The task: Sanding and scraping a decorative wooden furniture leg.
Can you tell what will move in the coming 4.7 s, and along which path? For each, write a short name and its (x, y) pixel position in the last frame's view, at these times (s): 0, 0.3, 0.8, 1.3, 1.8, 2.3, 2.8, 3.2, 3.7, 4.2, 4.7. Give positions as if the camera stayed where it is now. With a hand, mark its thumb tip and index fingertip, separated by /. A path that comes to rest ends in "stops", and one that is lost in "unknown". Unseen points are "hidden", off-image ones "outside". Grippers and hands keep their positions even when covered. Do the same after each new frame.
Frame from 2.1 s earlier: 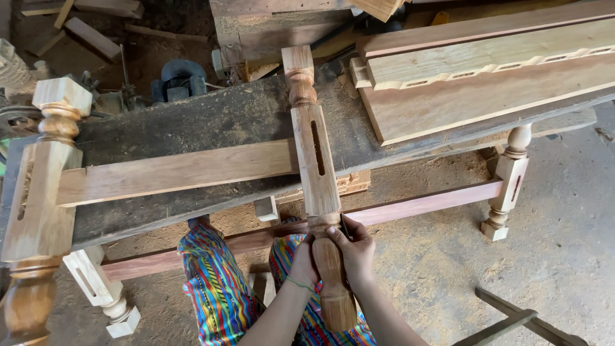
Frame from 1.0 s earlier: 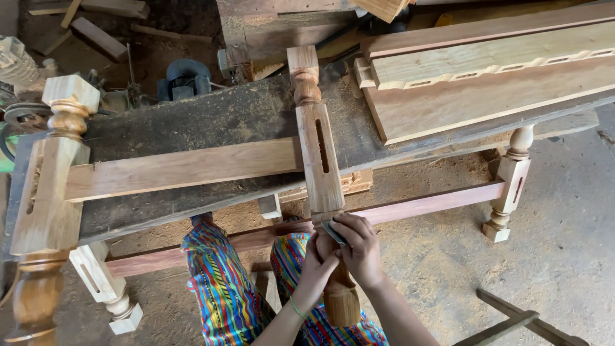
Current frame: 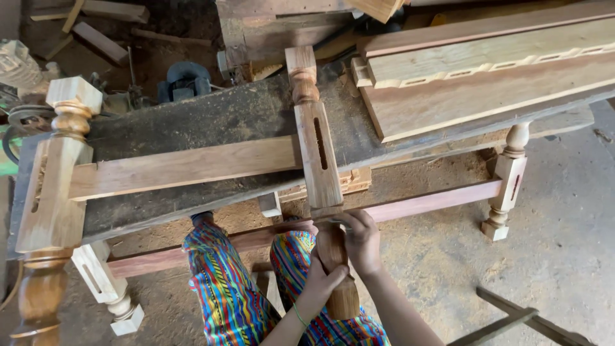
folded dark sandpaper: (335, 222) (334, 223) (348, 224) (354, 224) (351, 229) (341, 221) (340, 223) (340, 224) (338, 225) (323, 220) (332, 216)
left hand: (344, 268)/(329, 242) (342, 268)/(318, 232) (347, 263)/(319, 225) (347, 263)/(322, 222) (348, 263)/(320, 223) (342, 265)/(332, 241) (342, 264)/(340, 254) (343, 266)/(342, 252) (342, 269)/(340, 255) (339, 265)/(341, 256) (348, 294)/(334, 260)
right hand: (342, 232)/(336, 216) (339, 226)/(331, 215) (343, 224)/(339, 216) (345, 227)/(345, 219) (342, 232)/(342, 224) (340, 225)/(337, 215) (310, 226)/(304, 219) (321, 223)/(306, 217) (339, 220)/(333, 217) (319, 209)/(320, 211) (333, 208)/(329, 207)

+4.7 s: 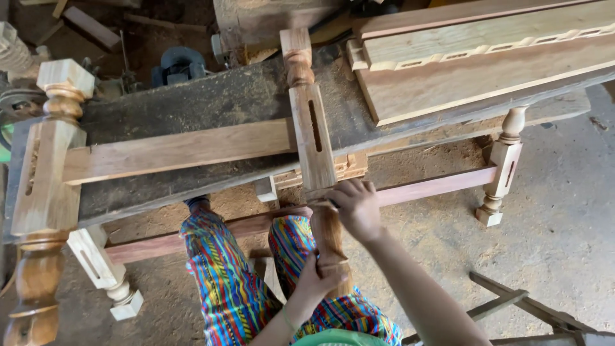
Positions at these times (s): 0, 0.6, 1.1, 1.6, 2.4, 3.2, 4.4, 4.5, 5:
folded dark sandpaper: (330, 202) (348, 201) (355, 207) (362, 213) (289, 207) (313, 209) (304, 210) (299, 219) (303, 209)
left hand: (345, 277)/(331, 246) (339, 276)/(307, 238) (347, 264)/(312, 225) (332, 230)/(319, 203) (301, 216)/(287, 195) (307, 222)/(310, 204) (298, 216)/(301, 212) (298, 227)/(298, 216) (297, 213)/(302, 205)
right hand: (330, 194)/(326, 193) (345, 195)/(343, 196) (307, 204)/(310, 204) (349, 211)/(350, 204) (310, 204)/(295, 196) (335, 240)/(347, 215) (323, 256)/(328, 236) stops

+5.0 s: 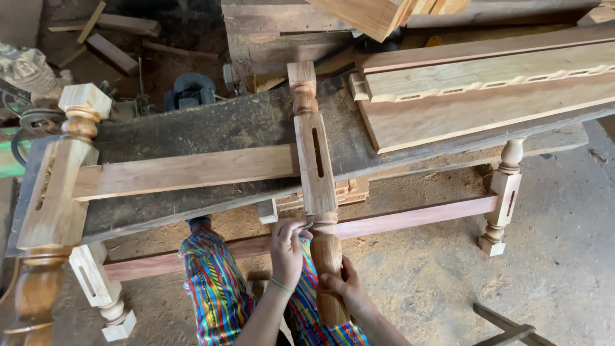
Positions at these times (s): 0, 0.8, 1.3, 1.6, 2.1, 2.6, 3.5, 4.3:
folded dark sandpaper: (305, 227) (303, 230) (304, 236) (303, 237) (306, 232) (340, 227) stops
left hand: (299, 231)/(304, 222) (302, 231)/(305, 223) (310, 240)/(310, 234) (304, 244)/(304, 233) (321, 238)/(311, 232) (313, 237)/(319, 238) (313, 237)/(321, 234) (325, 221)/(329, 219)
right hand: (323, 278)/(330, 255) (325, 277)/(330, 256) (326, 276)/(331, 255) (356, 245)/(334, 240) (330, 246)/(324, 245) (342, 229)/(342, 224) (341, 227)/(342, 225) (343, 228)/(342, 219)

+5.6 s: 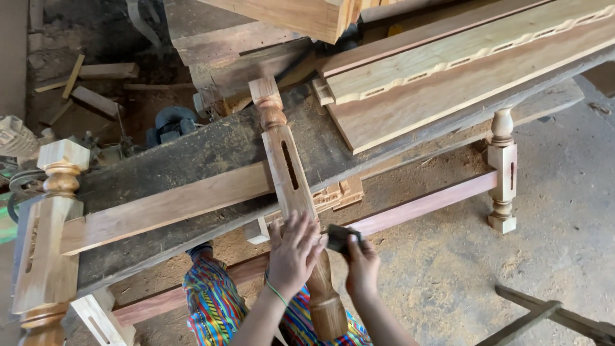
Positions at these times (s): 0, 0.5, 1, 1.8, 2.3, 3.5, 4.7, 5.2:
folded dark sandpaper: (341, 239) (360, 221) (298, 181) (278, 133) (285, 163) (289, 182) (289, 153) (301, 208)
left hand: (321, 243)/(317, 221) (285, 164)/(286, 144) (223, 176)/(211, 167) (229, 171)/(223, 176) stops
right hand: (355, 240)/(350, 235) (365, 230)/(365, 213) (295, 203)/(285, 187) (267, 153)/(262, 142) (283, 181)/(273, 171) (295, 192)/(295, 167) (287, 157)/(289, 155) (297, 231)/(293, 206)

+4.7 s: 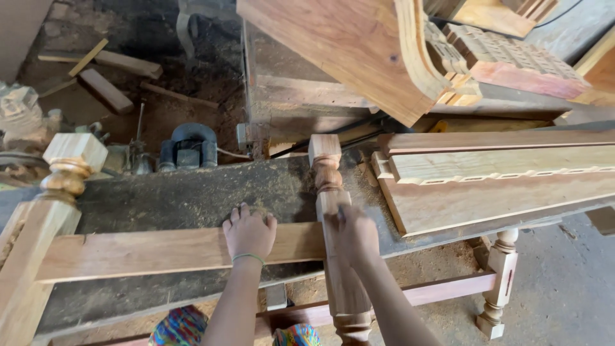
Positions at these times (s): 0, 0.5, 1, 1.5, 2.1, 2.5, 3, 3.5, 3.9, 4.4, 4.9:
folded dark sandpaper: (342, 214) (346, 280) (347, 264) (336, 208) (342, 188) (343, 209) (340, 264) (333, 234) (332, 212) (322, 192) (387, 217)
right hand: (339, 219)/(341, 217) (337, 306)/(339, 276) (339, 298)/(333, 270) (323, 227)/(318, 211) (333, 205)/(330, 188) (345, 222)/(338, 212) (330, 299)/(323, 268) (319, 258)/(313, 239) (326, 236)/(324, 212) (314, 211)/(311, 197) (383, 237)/(377, 218)

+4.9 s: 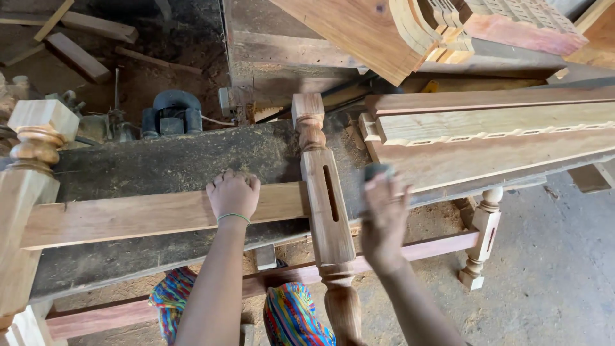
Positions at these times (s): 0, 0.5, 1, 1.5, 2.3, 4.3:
wooden frame with two turned legs and a crossrail: (170, 213) (170, 213) (170, 213) (178, 220) (175, 235) (162, 239)
folded dark sandpaper: (377, 175) (407, 284) (397, 253) (347, 242) (344, 300) (358, 304)
left hand: (252, 177)/(241, 182) (279, 177)/(262, 156) (363, 313)/(334, 271) outside/(340, 325) outside outside
right hand: (374, 196)/(367, 175) (417, 280)/(416, 270) (419, 245)/(399, 246) (337, 245)/(357, 235) (340, 300)/(353, 287) (358, 331)/(354, 308)

